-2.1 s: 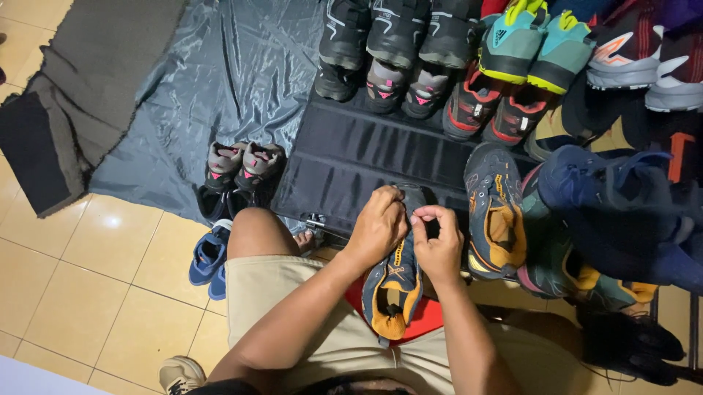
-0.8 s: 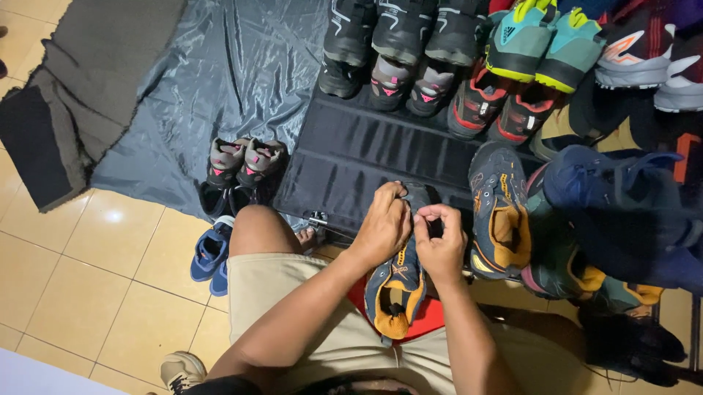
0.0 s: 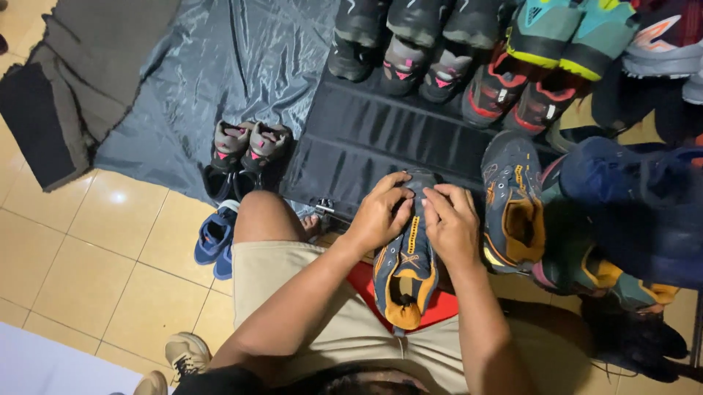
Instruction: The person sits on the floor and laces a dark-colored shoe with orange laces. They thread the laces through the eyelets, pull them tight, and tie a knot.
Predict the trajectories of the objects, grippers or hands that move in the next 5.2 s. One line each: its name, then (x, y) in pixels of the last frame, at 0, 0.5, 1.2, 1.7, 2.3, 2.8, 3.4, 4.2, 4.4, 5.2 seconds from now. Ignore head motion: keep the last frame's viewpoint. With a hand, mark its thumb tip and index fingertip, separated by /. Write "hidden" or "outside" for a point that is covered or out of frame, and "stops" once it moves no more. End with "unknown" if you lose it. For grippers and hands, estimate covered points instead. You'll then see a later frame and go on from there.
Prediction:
left hand: (410, 201)/(410, 196) (415, 200)/(416, 197) (419, 198)/(413, 199) (415, 199)/(412, 201) (415, 199)/(415, 198) (417, 199)/(414, 200) (416, 198)/(412, 200) (417, 200)/(414, 200) (419, 199)/(414, 200) (415, 208)/(417, 182)

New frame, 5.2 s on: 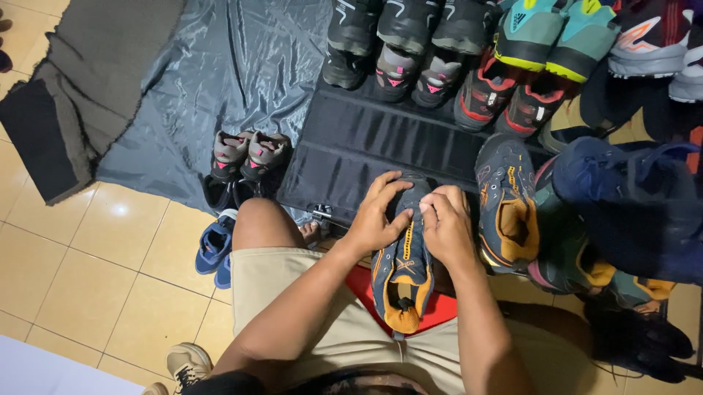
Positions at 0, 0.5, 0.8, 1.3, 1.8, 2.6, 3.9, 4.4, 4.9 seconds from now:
left hand: (410, 210)/(411, 184) (416, 206)/(411, 183) (418, 207)/(411, 182) (416, 210)/(410, 182) (413, 215)/(412, 183) (411, 215)/(410, 187) (408, 201)/(406, 199) (414, 208)/(417, 191) (416, 204)/(414, 192)

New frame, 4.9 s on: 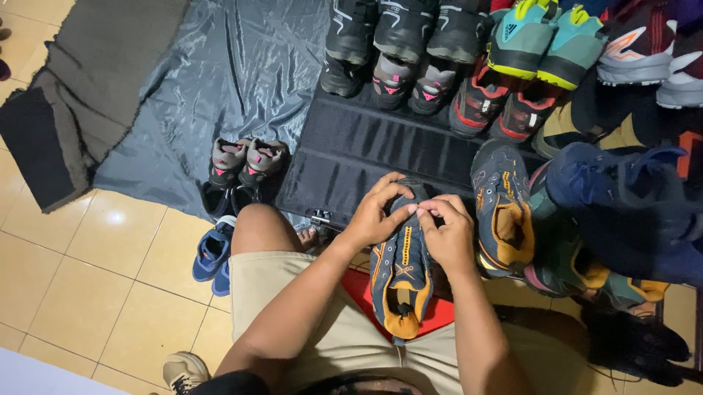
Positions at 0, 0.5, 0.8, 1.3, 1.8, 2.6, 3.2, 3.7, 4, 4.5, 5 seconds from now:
left hand: (413, 209)/(411, 197) (408, 213)/(409, 196) (409, 214)/(410, 196) (410, 214)/(410, 197) (411, 212)/(412, 198) (408, 222)/(411, 198) (410, 221)/(413, 198) (411, 222)/(412, 199) (411, 222)/(412, 199) (408, 222)/(409, 195) (415, 223)/(417, 194)
right hand: (422, 211)/(421, 205) (420, 208)/(419, 206) (421, 207)/(418, 207) (419, 211)/(420, 207) (422, 210)/(421, 208) (420, 211)/(422, 205) (424, 209)/(428, 215) (423, 215)/(431, 215) (423, 212)/(433, 217) (421, 209)/(433, 216) (426, 209)/(431, 206)

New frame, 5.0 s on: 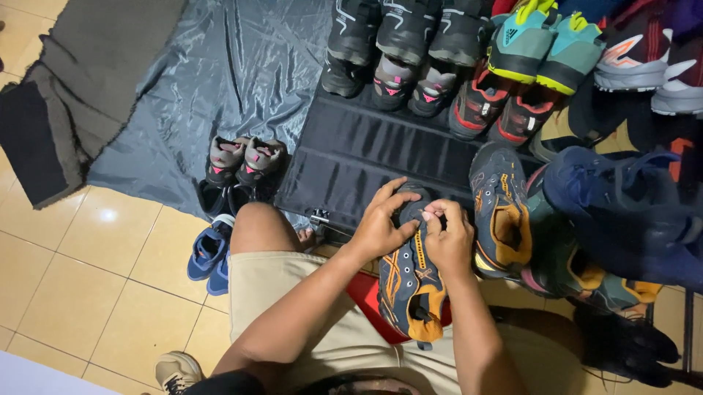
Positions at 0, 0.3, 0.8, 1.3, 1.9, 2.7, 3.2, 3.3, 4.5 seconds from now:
left hand: (416, 224)/(418, 196) (417, 225)/(419, 196) (417, 222)/(418, 201) (420, 218)/(418, 216) (404, 203)/(401, 198) (410, 218)/(410, 192) stops
right hand: (427, 211)/(432, 207) (429, 211)/(433, 208) (432, 213)/(441, 215) (427, 217)/(436, 217) (431, 214)/(429, 211) (423, 215)/(421, 212) (422, 214)/(420, 211) (421, 215)/(419, 212) (418, 211)/(415, 205)

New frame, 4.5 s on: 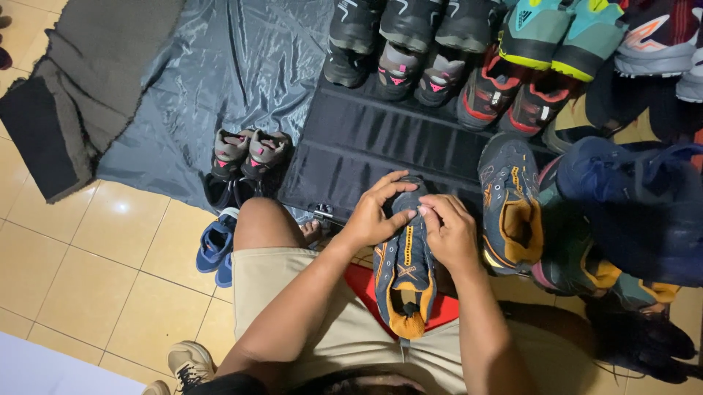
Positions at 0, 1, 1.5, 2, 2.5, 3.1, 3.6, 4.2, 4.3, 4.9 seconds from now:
dark navy shoe with orange lining: (406, 257) (409, 258) (416, 258) (421, 258) (418, 259) (393, 260) (384, 260) (386, 263) (386, 262) (392, 264)
left hand: (413, 214)/(415, 187) (415, 209)/(416, 187) (421, 224)/(416, 177) (422, 222)/(417, 173) (418, 221)/(417, 172) (397, 224)/(412, 179) (381, 224)/(398, 179) (387, 221)/(399, 178) (389, 220)/(401, 178) (401, 217)/(408, 181)
right hand: (423, 206)/(420, 200) (426, 208)/(419, 205) (431, 202)/(424, 201) (441, 206)/(435, 202) (431, 214)/(435, 200) (396, 231)/(425, 191) (378, 236)/(413, 194) (386, 234)/(422, 202) (397, 230)/(426, 207) (416, 214)/(410, 208)

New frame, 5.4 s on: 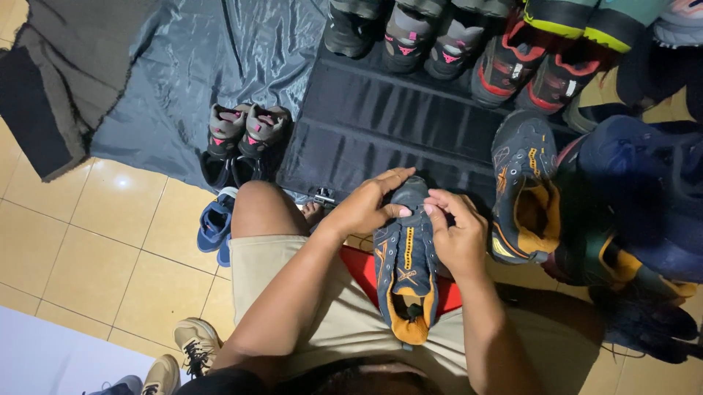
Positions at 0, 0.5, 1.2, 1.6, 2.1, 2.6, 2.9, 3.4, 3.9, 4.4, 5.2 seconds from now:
left hand: (408, 214)/(414, 173) (405, 215)/(414, 170) (404, 220)/(413, 170) (414, 219)/(422, 202) (418, 208)/(419, 205) (408, 221)/(416, 192) (409, 222)/(417, 193) (409, 214)/(416, 190) stops
right hand: (428, 203)/(429, 192) (424, 206)/(426, 195) (421, 209)/(418, 196) (422, 205)/(428, 192) (424, 210)/(428, 197) (423, 210)/(422, 209) (424, 208)/(422, 208) (422, 210)/(419, 208) (421, 207)/(418, 203) (423, 206)/(418, 199) (420, 210)/(417, 210)

